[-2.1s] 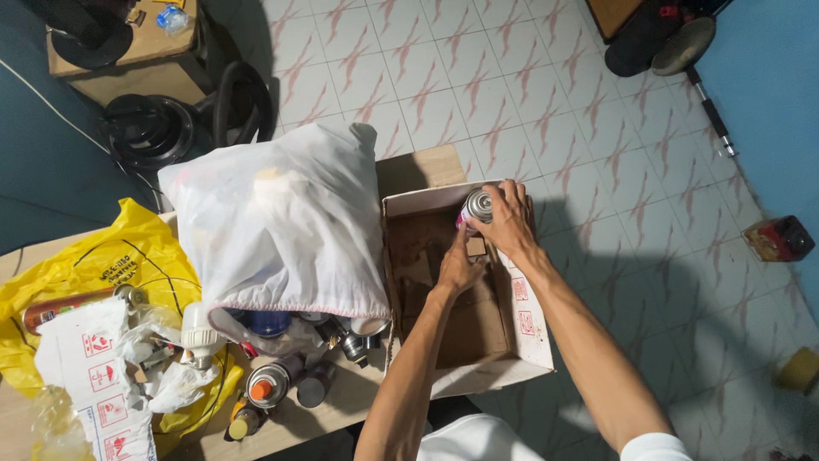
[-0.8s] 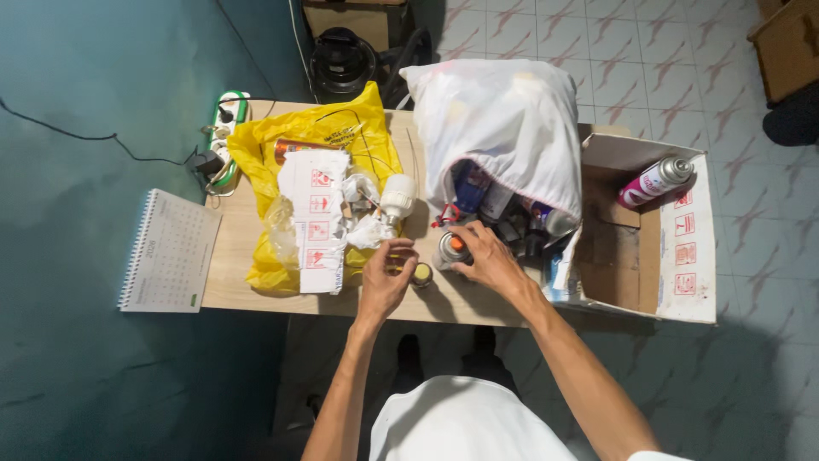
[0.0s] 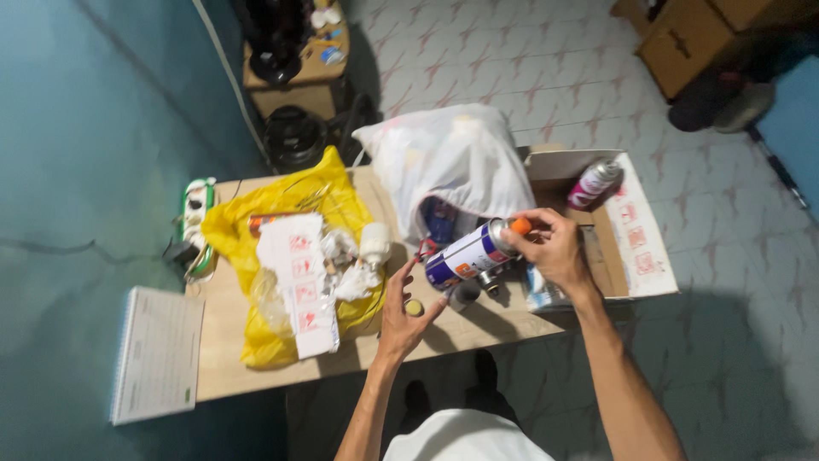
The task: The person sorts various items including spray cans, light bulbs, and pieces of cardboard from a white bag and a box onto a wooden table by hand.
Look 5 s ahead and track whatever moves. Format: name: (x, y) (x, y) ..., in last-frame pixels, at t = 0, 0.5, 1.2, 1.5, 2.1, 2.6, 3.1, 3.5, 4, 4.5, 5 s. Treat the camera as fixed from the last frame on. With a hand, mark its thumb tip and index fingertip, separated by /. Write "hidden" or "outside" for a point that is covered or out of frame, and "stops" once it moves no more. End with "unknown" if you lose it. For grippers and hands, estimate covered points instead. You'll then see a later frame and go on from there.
gas can with orange cap: (473, 254) (540, 251) (609, 169) (585, 173) (574, 180) (575, 181) (569, 177) stops
left hand: (442, 301)/(413, 262) (510, 288)/(495, 253) (573, 243)/(578, 221) (571, 235)/(575, 216) (575, 230)/(574, 213) (570, 232)/(573, 217) (427, 276)/(423, 261) (378, 311)/(374, 300) (404, 313)/(402, 309) (437, 302)/(436, 298) (465, 304)/(464, 295)
right hand: (504, 232)/(510, 218) (616, 219)/(607, 225) (627, 153)/(629, 146) (595, 160)/(597, 154) (579, 169)/(582, 160) (579, 168)/(586, 157) (523, 222)/(509, 212) (468, 283)/(460, 271) (507, 249)/(532, 215) (520, 252)/(519, 212) (517, 270)/(540, 233)

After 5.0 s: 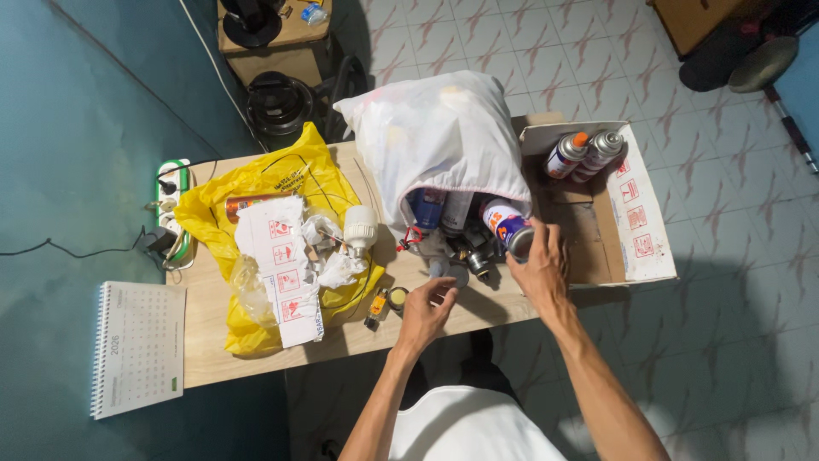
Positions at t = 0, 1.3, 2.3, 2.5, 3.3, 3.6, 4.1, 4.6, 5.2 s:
capless navy and white gas can: (508, 227) (511, 254) (515, 250) (481, 249) (628, 171) (582, 143) (540, 152) (553, 141) (539, 143)
left hand: (455, 291)/(454, 281) (418, 249)/(416, 240) (403, 267)/(394, 266) (438, 254)/(435, 239) (618, 206)/(626, 141) (578, 179)/(569, 142) (556, 201)/(554, 186) (466, 206)/(462, 197) (428, 242)/(414, 222)
right hand: (509, 255)/(532, 218) (535, 302)/(516, 275) (484, 301)/(513, 258) (462, 303)/(493, 260) (621, 195)/(629, 138) (582, 161)/(580, 120) (549, 164)/(534, 135) (549, 151)/(541, 116) (436, 224)/(448, 215)

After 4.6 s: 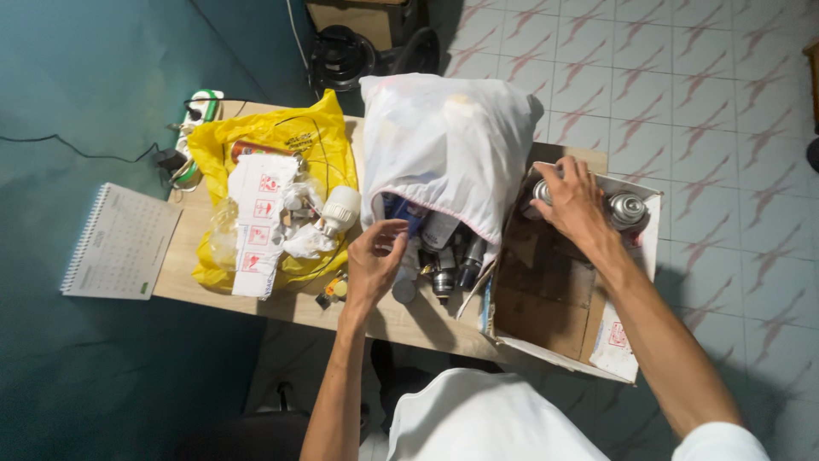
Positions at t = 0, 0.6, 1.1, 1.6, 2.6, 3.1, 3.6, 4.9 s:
bright blue spray can: (407, 214) (404, 214) (421, 213) (429, 228) (395, 265) (387, 257) (417, 271) (427, 268)
left hand: (403, 234)/(405, 223) (370, 253)/(363, 229) (359, 263)/(362, 239) (357, 267)/(363, 249) (339, 233)/(337, 213) (349, 252)/(354, 248) (350, 259)/(349, 256) (380, 241)/(401, 241)
right hand: (532, 205)/(535, 166) (397, 236)/(418, 230) (394, 228)/(421, 234) (411, 237)/(437, 242) (402, 295)/(433, 263) (388, 284)/(421, 255) (425, 301)/(462, 274) (444, 309)/(491, 265)

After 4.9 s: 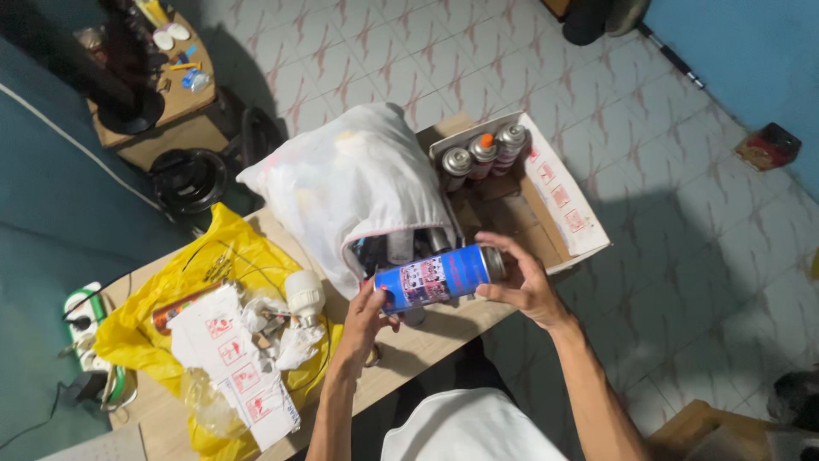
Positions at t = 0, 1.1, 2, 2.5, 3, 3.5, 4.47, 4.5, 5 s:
bright blue spray can: (435, 279) (512, 171) (519, 164) (517, 162) (525, 162) stops
left hand: (382, 289)/(395, 278) (523, 192)/(504, 155) (538, 170)/(513, 147) (537, 172)/(504, 148) (528, 173)/(526, 166) (388, 279)/(394, 296) (394, 316)/(387, 324) (392, 316)/(385, 324) (403, 313)/(395, 309)
right hand: (482, 293)/(483, 235) (507, 178)/(534, 152) (555, 167)/(558, 165) (558, 171)/(565, 156) (542, 162)/(530, 168) (422, 252)/(417, 240) (401, 253)/(423, 236) (402, 252)/(421, 236) (418, 234)/(411, 234)

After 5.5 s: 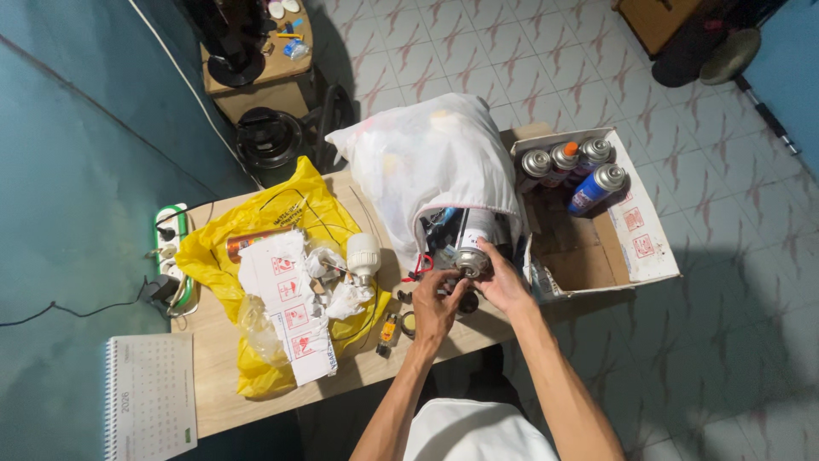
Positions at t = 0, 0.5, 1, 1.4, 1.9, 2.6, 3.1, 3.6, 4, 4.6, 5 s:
silver spray can with white label: (475, 239) (483, 248) (476, 253) (477, 256) (475, 261) (485, 261) (479, 274) (510, 267) (609, 196) (572, 179) (561, 177)
left hand: (467, 282)/(455, 271) (406, 275)/(405, 268) (381, 290)/(381, 293) (380, 288)/(380, 290) (417, 293)/(413, 274) (438, 273)/(438, 263) (460, 293)/(465, 241) (495, 296)/(487, 243) (545, 229)/(543, 199) (565, 193)/(551, 184) (577, 188)/(541, 174)
right hand: (484, 243)/(474, 244) (495, 250)/(479, 257) (488, 253)/(470, 266) (490, 254)/(469, 267) (489, 261)/(469, 274) (497, 265)/(489, 262) (500, 277)/(493, 268) (509, 300)/(524, 248) (598, 211)/(612, 196) (556, 195)/(574, 185) (566, 207)/(564, 202)

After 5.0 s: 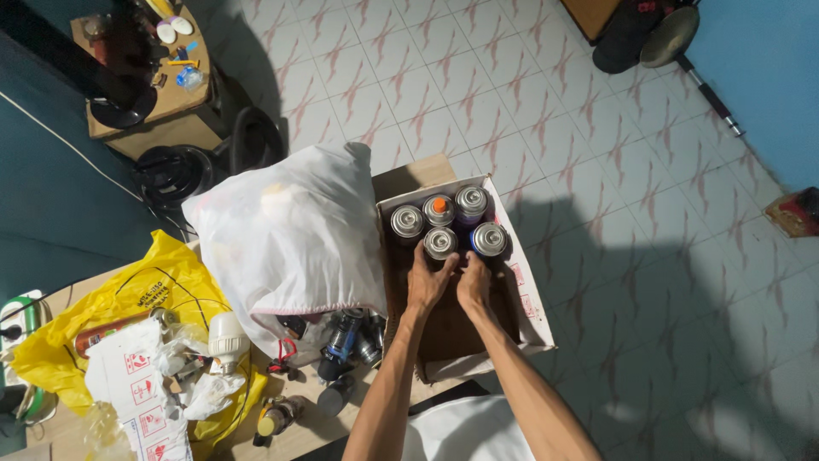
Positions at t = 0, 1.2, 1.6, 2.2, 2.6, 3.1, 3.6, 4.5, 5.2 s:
silver spray can with white label: (439, 245) (412, 259) (415, 256) (413, 260) stops
left hand: (455, 258)/(422, 238) (420, 286)/(405, 239) (428, 279)/(408, 239) (415, 295)/(403, 267) (418, 309)/(410, 281) (418, 319)/(414, 304) (420, 321)/(418, 309) (372, 367)/(367, 351) outside/(211, 458)
right hand: (465, 263)/(466, 254) (478, 262)/(482, 222) (485, 260)/(485, 226) (486, 258)/(477, 222) (489, 268)/(486, 223) (489, 259)/(484, 235) (494, 262)/(476, 230) (447, 303)/(452, 287) (348, 415)/(326, 387)

